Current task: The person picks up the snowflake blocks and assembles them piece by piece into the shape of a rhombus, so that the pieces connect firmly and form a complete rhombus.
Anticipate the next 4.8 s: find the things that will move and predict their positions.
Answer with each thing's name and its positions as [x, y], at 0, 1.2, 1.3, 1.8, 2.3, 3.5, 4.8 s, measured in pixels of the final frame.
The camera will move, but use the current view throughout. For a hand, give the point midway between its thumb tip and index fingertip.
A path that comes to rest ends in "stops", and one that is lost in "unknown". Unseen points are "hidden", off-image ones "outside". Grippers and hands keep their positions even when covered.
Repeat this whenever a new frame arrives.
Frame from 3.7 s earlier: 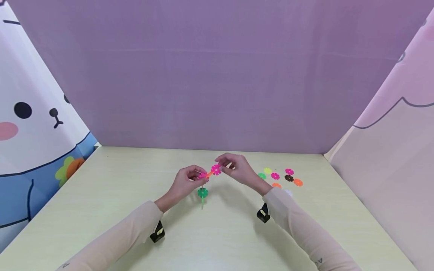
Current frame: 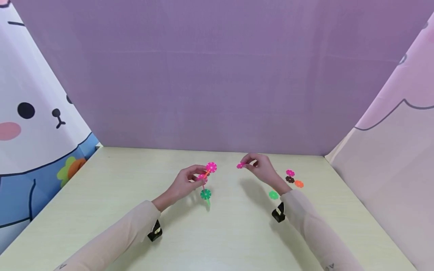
pink snowflake block: [240, 166] [221, 162] [221, 162] [219, 163] [218, 164] [219, 165] [212, 160]
right hand: [241, 165] [221, 162] [221, 162] [218, 164] [218, 164] [221, 163] [258, 177]

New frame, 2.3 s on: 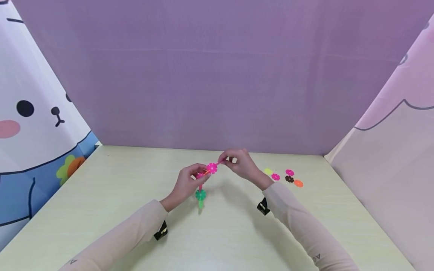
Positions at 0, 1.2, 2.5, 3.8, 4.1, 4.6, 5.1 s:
light green snowflake block: hidden hidden [262, 175] [262, 176] [260, 171] [247, 161] [231, 156]
right hand: [218, 163] [220, 162] [258, 177] [261, 174] [257, 169] [245, 159] [229, 153]

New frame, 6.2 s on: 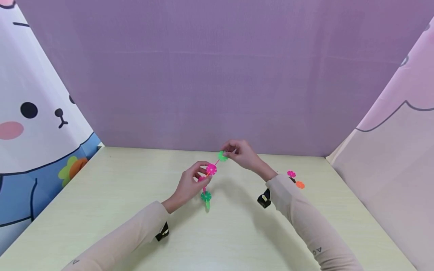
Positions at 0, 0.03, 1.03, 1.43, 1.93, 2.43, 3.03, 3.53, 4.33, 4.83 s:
pink snowflake block: [212, 169] [212, 169] [210, 169] [210, 170] [209, 169] [208, 168] [208, 171] [205, 170] stops
pink snowflake block: [217, 163] [217, 163] [216, 162] [216, 164] [214, 165] [214, 164] [213, 165] [210, 164] stops
light green snowflake block: [222, 156] [222, 156] [221, 157] [221, 158] [219, 158] [218, 158] [217, 159] [213, 159] stops
right hand: [221, 153] [221, 153] [219, 155] [218, 155] [217, 156] [216, 156] [219, 156] [240, 165] [266, 173] [269, 173]

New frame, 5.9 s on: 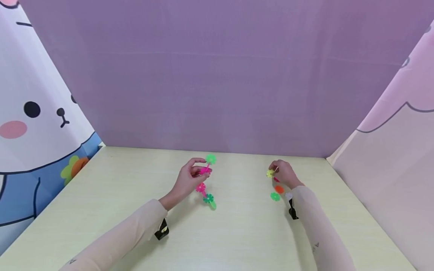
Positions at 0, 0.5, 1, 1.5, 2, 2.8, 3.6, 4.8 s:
multicolored snowflake block chain: [201, 187] [202, 188] [202, 189] [203, 190] [205, 190] [208, 191] [210, 192] [211, 194]
yellow snowflake block: [270, 173] [269, 172] [260, 169] [244, 173] [231, 171] [218, 168] stops
right hand: [271, 173] [270, 171] [261, 169] [244, 173] [232, 172] [219, 169] stops

